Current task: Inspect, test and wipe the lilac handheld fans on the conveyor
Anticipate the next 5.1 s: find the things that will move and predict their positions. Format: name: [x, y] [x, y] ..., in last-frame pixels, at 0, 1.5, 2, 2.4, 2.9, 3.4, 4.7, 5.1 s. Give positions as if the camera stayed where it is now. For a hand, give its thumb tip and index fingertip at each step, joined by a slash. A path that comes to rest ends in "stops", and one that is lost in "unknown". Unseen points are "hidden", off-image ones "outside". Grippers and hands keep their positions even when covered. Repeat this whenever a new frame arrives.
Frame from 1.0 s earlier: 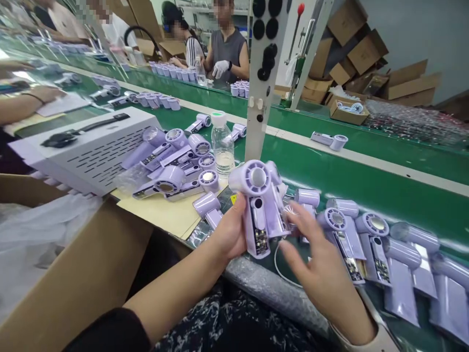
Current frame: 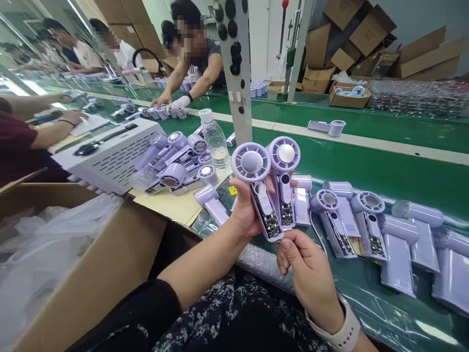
lilac handheld fan: [259, 189] [233, 189] [233, 197] [234, 199] [252, 192] [270, 212] [269, 206] [270, 211]
lilac handheld fan: [284, 180] [252, 180] [257, 187] [255, 186] [296, 201] [311, 221] [309, 224] [316, 227]
white charging cable: [283, 250] [270, 245] [271, 247] [280, 243] [289, 275] stops
left hand: [237, 169]/[271, 194] [213, 173]/[253, 197] [210, 185]/[253, 204] [209, 193]/[256, 203] [246, 186]/[259, 192] [281, 241]/[282, 223] [278, 222]/[275, 214] [282, 225]/[274, 209]
right hand: [280, 234]/[277, 250] [271, 243]/[266, 258] [271, 235]/[274, 260] [275, 235]/[271, 249] [291, 217]/[296, 195] [301, 237]/[304, 216] [310, 227]/[298, 220] [315, 229]/[304, 225]

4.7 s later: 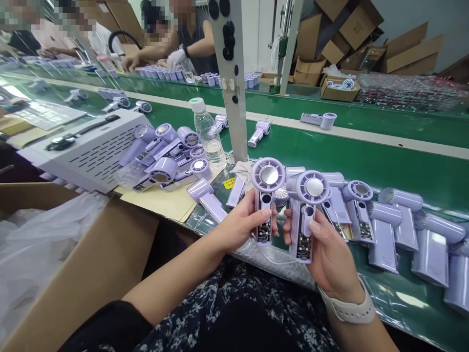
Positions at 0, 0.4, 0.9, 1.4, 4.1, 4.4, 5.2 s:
lilac handheld fan: [266, 198] [267, 202] [277, 217] [273, 216] hidden hidden hidden
lilac handheld fan: [308, 211] [313, 213] [319, 230] [322, 232] hidden hidden hidden
lilac handheld fan: hidden hidden hidden hidden [223, 183] [205, 193] [206, 191]
lilac handheld fan: [259, 133] [259, 133] [259, 133] [259, 133] [259, 133] [276, 106] [214, 184]
white charging cable: [274, 261] [274, 261] [274, 261] [274, 261] [274, 261] [274, 261] [248, 242]
left hand: [276, 212]/[271, 205] [279, 215]/[270, 200] [272, 218]/[272, 204] [276, 210]/[285, 219] [232, 191]/[236, 189] [205, 182]/[223, 188] [177, 181]/[228, 190]
right hand: [306, 216]/[294, 210] [311, 218]/[300, 215] [330, 218]/[308, 214] [332, 215]/[310, 226] [344, 140]/[347, 137] [271, 132]/[273, 132] [244, 242]/[245, 253]

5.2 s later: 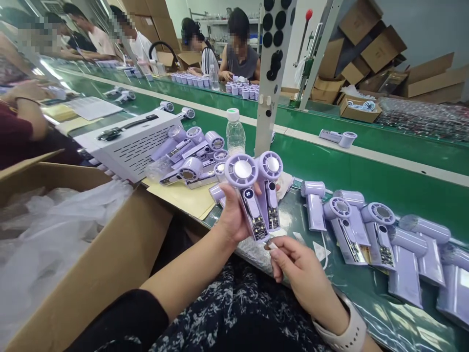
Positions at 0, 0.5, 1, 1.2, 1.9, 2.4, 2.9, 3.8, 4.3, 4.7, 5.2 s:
lilac handheld fan: [248, 194] [269, 200] [251, 194] [255, 201] [249, 196] [269, 195] [298, 216] [290, 216] [290, 219] [289, 226] [296, 231]
lilac handheld fan: [270, 189] [294, 186] [281, 188] [285, 190] [274, 184] [339, 220] [341, 231] [336, 233] [338, 236] [341, 244] [347, 247]
white charging cable: [273, 247] [287, 251] [283, 245] [287, 249] [288, 235] [299, 264] stops
left hand: [224, 181]/[259, 194] [245, 195]/[280, 204] [227, 178]/[267, 202] [225, 196]/[271, 210] [226, 186]/[262, 193] [268, 203]/[276, 200] [309, 245]/[300, 226] [299, 228]/[294, 225] [300, 233]/[295, 224] [289, 213]/[286, 214] [309, 244]/[305, 232]
right hand: [267, 247]/[266, 258] [289, 241]/[285, 267] [283, 246]/[279, 266] [288, 238]/[285, 266] [293, 230]/[284, 245] [316, 227]/[315, 217] [326, 244]/[318, 228] [325, 239]/[317, 234] [329, 242]/[318, 236] [352, 234]/[319, 229] [356, 236]/[334, 238]

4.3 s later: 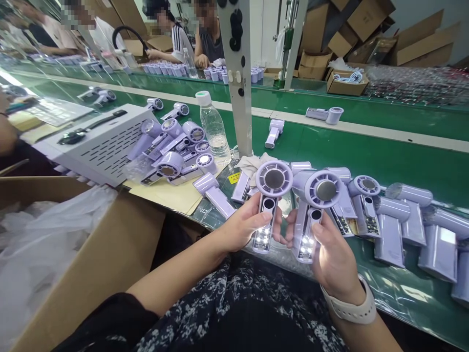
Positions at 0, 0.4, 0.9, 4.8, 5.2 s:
lilac handheld fan: [269, 202] [269, 209] [270, 213] hidden hidden
lilac handheld fan: [314, 212] [313, 219] [319, 222] hidden hidden
lilac handheld fan: [213, 194] [213, 194] [213, 194] hidden [172, 195]
left hand: [278, 214]/[276, 207] [267, 196]/[268, 198] [279, 225]/[283, 213] unknown
right hand: [310, 220]/[299, 215] [330, 209]/[299, 208] [333, 211]/[311, 216] [426, 147]/[442, 139] [303, 133]/[306, 128]

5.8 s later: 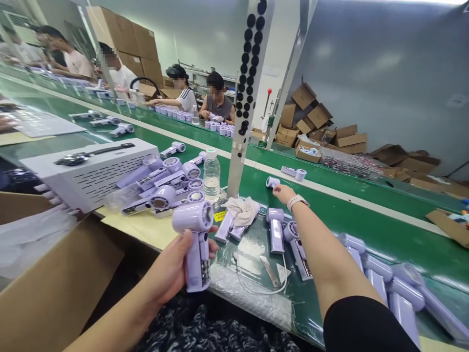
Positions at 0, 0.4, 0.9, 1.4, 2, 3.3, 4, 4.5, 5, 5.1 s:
lilac handheld fan: [196, 242] [219, 228] [215, 222] [230, 216] [225, 224] [199, 226] [220, 251] [229, 240] [238, 230] [238, 229]
lilac handheld fan: [274, 185] [236, 218] [231, 210] [249, 207] [247, 214] [227, 219] [248, 255] [284, 241] [284, 247] [280, 243]
white charging cable: [258, 291] [251, 284] [242, 274] [244, 268] [241, 270] [244, 271] [244, 271] [244, 271] hidden hidden
white wiping cloth: [243, 209] [243, 209] [243, 209] [243, 209] [243, 209] [247, 210] [255, 240] [254, 236] stops
left hand: [197, 227]/[214, 229] [204, 215]/[233, 219] [196, 212]/[223, 216] [211, 200]/[239, 218] [203, 220]/[236, 227] [174, 217]/[212, 235] [201, 233]/[229, 264] unknown
right hand: [269, 188]/[270, 186] [255, 255]/[253, 249] [235, 275]/[234, 289] [245, 263]/[243, 284] [245, 260]/[238, 282] [254, 214]/[250, 215] [261, 209]/[252, 212] [250, 263]/[256, 232] [269, 257]/[266, 249] [267, 253]/[265, 247]

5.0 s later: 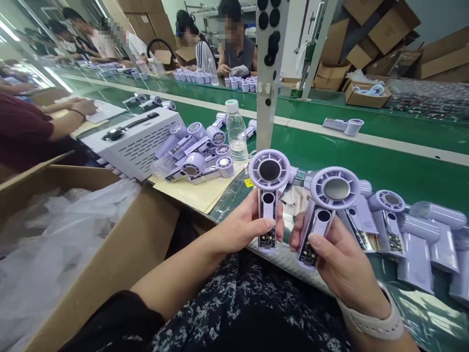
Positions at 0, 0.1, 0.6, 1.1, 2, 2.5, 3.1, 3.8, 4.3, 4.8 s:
lilac handheld fan: [268, 196] [269, 195] [264, 196] [267, 199] [265, 198] [272, 205] [277, 212] [286, 221] [291, 221] [295, 222]
lilac handheld fan: [322, 213] [318, 209] [318, 213] [316, 218] [321, 218] [322, 219] [319, 224] [337, 231] [343, 236] [334, 231]
left hand: [278, 223]/[278, 204] [278, 222]/[277, 207] [274, 217]/[274, 200] [275, 211]/[274, 207] [274, 223]/[275, 203] [282, 229]/[280, 211] [276, 203]/[274, 205] [297, 234]/[297, 214] [291, 224]/[297, 209] [295, 235]/[288, 201]
right hand: [310, 229]/[305, 218] [308, 224]/[303, 216] [308, 229]/[301, 220] [311, 225]/[301, 220] [314, 233]/[305, 225] [314, 238]/[303, 228] [334, 216]/[304, 219] [344, 218]/[320, 214] [358, 226]/[336, 223] [341, 220]/[330, 205]

